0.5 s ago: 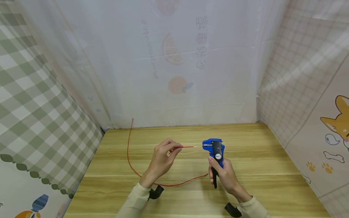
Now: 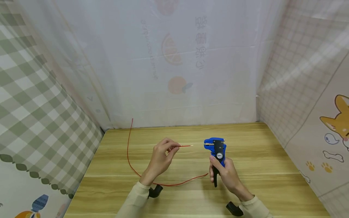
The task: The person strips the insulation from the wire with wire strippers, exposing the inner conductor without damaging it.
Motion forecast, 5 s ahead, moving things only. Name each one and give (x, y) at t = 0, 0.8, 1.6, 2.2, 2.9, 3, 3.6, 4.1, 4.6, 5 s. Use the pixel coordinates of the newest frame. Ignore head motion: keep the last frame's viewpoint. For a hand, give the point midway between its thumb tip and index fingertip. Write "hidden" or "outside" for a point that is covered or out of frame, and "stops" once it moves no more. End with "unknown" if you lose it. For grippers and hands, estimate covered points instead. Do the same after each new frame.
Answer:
blue and black wire stripper: (218, 156) (219, 156) (219, 157) (223, 157) (224, 158) (224, 158) (226, 158) (229, 158) stops
short red wire: (182, 146) (178, 147) (175, 149) (175, 150) (174, 153) stops
left hand: (183, 149) (180, 149) (178, 150) (177, 151) (177, 154) (176, 154) (177, 154) (182, 157) (188, 166) (193, 175)
right hand: (214, 164) (215, 164) (214, 164) (218, 165) (219, 165) (219, 165) (221, 165) (225, 164) stops

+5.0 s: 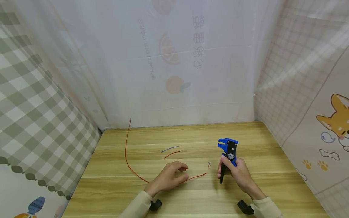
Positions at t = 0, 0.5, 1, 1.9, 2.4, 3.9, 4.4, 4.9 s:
blue and black wire stripper: (230, 156) (230, 156) (230, 156) (227, 157) (224, 158) (217, 163) (214, 163) (213, 163)
long red wire: (136, 174) (136, 174) (136, 174) (133, 173) (131, 171) (132, 168) stops
left hand: (192, 174) (195, 179) (195, 180) (191, 171) (188, 165) (186, 158) stops
right hand: (225, 162) (225, 163) (225, 163) (223, 163) (221, 166) (214, 173) (212, 174) (211, 174)

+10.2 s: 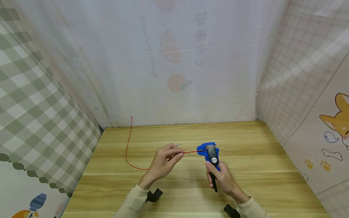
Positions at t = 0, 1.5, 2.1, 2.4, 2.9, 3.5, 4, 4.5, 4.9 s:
blue and black wire stripper: (213, 160) (219, 158) (224, 156) (225, 156) (226, 156) (229, 156) (234, 154) (237, 155) (238, 154)
long red wire: (133, 167) (131, 167) (131, 168) (130, 169) (130, 170) (128, 171) stops
left hand: (188, 156) (185, 155) (186, 160) (187, 163) (187, 165) (186, 168) (185, 169) (185, 172) (185, 175)
right hand: (211, 170) (216, 168) (220, 166) (221, 166) (222, 164) (224, 164) (230, 161) (233, 162) (235, 161)

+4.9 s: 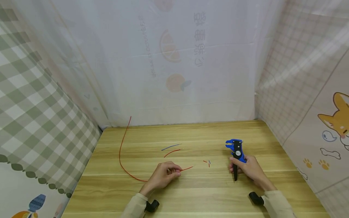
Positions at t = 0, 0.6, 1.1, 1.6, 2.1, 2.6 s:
blue and black wire stripper: (237, 153) (245, 148) stops
right hand: (235, 160) (243, 156) (246, 152) (247, 152) stops

